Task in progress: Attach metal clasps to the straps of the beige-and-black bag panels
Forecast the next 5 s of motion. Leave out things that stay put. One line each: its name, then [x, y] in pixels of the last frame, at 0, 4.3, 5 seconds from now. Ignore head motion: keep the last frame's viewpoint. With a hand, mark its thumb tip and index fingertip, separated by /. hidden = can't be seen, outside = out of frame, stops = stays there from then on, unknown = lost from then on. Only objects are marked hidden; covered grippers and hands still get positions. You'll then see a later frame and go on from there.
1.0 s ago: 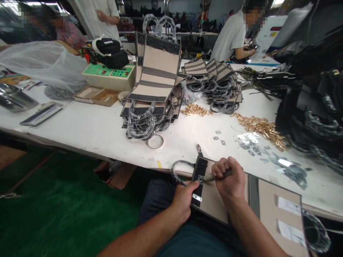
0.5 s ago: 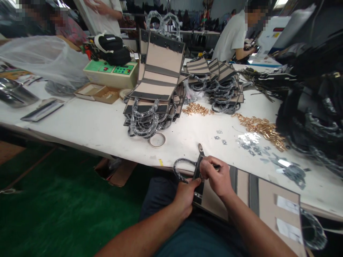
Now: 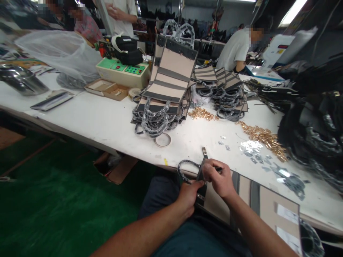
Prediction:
beige-and-black bag panel: [247, 202] [247, 187] [241, 183]
tape-wrapped hand tool: [214, 171] [236, 153] [236, 153]
right hand: [204, 163]/[209, 176] [207, 158]/[209, 160] [262, 150]/[257, 149]

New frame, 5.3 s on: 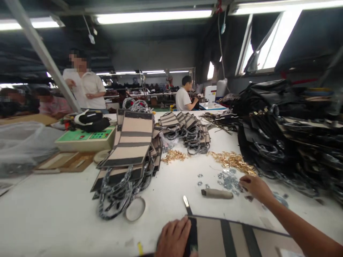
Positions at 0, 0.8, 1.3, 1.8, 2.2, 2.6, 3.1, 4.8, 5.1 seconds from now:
beige-and-black bag panel: [236, 241] outside outside outside outside outside outside hidden outside
small rectangular metal plate: [242, 183] [190, 222] [191, 224] [192, 226] [191, 227] [196, 226] [196, 229] hidden [199, 227]
left hand: [188, 243]/[194, 225] [197, 249]/[192, 230] [198, 250]/[193, 227] [197, 251]/[193, 230] [196, 250]/[192, 228] [198, 250]/[193, 227] [198, 249]/[193, 226] [196, 233]/[198, 227] [196, 226]/[199, 225]
right hand: [242, 180]/[241, 182] [193, 226]/[190, 222] [196, 231]/[192, 229] [196, 227]/[195, 231] [196, 232]/[193, 237] [200, 232]/[196, 230] [196, 228]/[198, 232] [198, 233]/[198, 241] [210, 200]/[210, 190]

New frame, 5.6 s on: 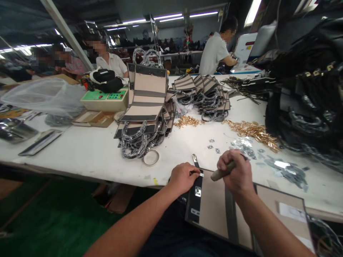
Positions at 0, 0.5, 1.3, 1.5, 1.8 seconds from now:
tape-wrapped hand tool: [224, 171] [217, 170] [205, 163] [197, 167] [205, 167]
left hand: [198, 174]/[200, 173] [198, 174]/[201, 173] [197, 173]/[196, 169] [197, 174]/[193, 174] [196, 173]/[197, 173]
right hand: [231, 151]/[233, 159] [223, 155]/[226, 167] [196, 157]/[200, 169] [187, 164]/[193, 174] [197, 158]/[202, 171]

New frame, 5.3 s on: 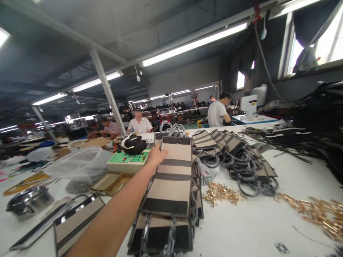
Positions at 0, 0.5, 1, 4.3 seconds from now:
beige-and-black bag panel: [171, 177] [189, 187] hidden hidden
left hand: [167, 150]/[164, 150] [174, 140]/[169, 139] unknown

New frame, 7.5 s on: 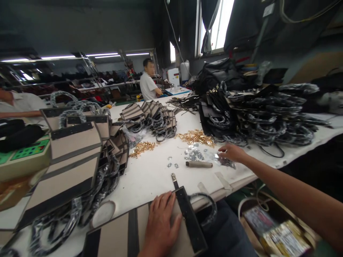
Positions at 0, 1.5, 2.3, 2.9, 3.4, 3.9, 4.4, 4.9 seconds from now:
beige-and-black bag panel: [140, 232] [143, 252] [142, 254] [141, 253] [146, 250] stops
small rectangular metal plate: [218, 155] [178, 197] [180, 199] [180, 200] [182, 199] stops
small metal clasp washer: [176, 166] [176, 166] [176, 166] [176, 166] [177, 170] [188, 219] stops
left hand: [175, 214]/[176, 195] [181, 222]/[176, 199] [181, 217]/[176, 198] [178, 203]/[179, 201] [180, 202]/[180, 200] [179, 202]/[181, 202] [187, 213]/[181, 201] [187, 212]/[181, 200]
right hand: [219, 154]/[218, 151] [181, 198]/[181, 201] [182, 197]/[182, 199] [179, 175]/[177, 172] [177, 170]/[179, 170] [195, 221]/[190, 219] [191, 222]/[189, 219] [193, 222]/[190, 216]

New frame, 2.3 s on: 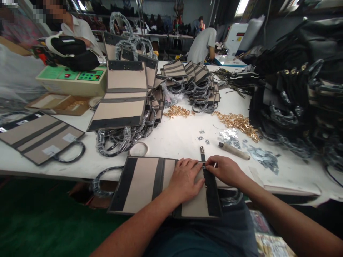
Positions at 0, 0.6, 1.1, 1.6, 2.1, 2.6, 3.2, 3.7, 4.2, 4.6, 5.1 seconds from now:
small metal clasp washer: [207, 141] [207, 141] [210, 142] [211, 185] [210, 184] [211, 184] [209, 186] [210, 186] hidden hidden hidden
left hand: [205, 180]/[204, 164] [204, 169]/[205, 168] [205, 169]/[206, 168] [205, 169]/[206, 169] [209, 180]/[207, 168] [209, 179]/[206, 168] [209, 181]/[206, 169] [209, 181]/[206, 169] [209, 180]/[206, 169] [207, 177]/[206, 169] [207, 178]/[205, 170]
right hand: [209, 167]/[207, 167] [210, 147]/[208, 144] [210, 142]/[211, 143] [218, 190]/[212, 186] [213, 189]/[211, 186] [214, 190]/[212, 184] [213, 188]/[211, 188] [213, 188]/[212, 191] [219, 189]/[219, 183] [211, 185]/[206, 182] [210, 186]/[206, 184]

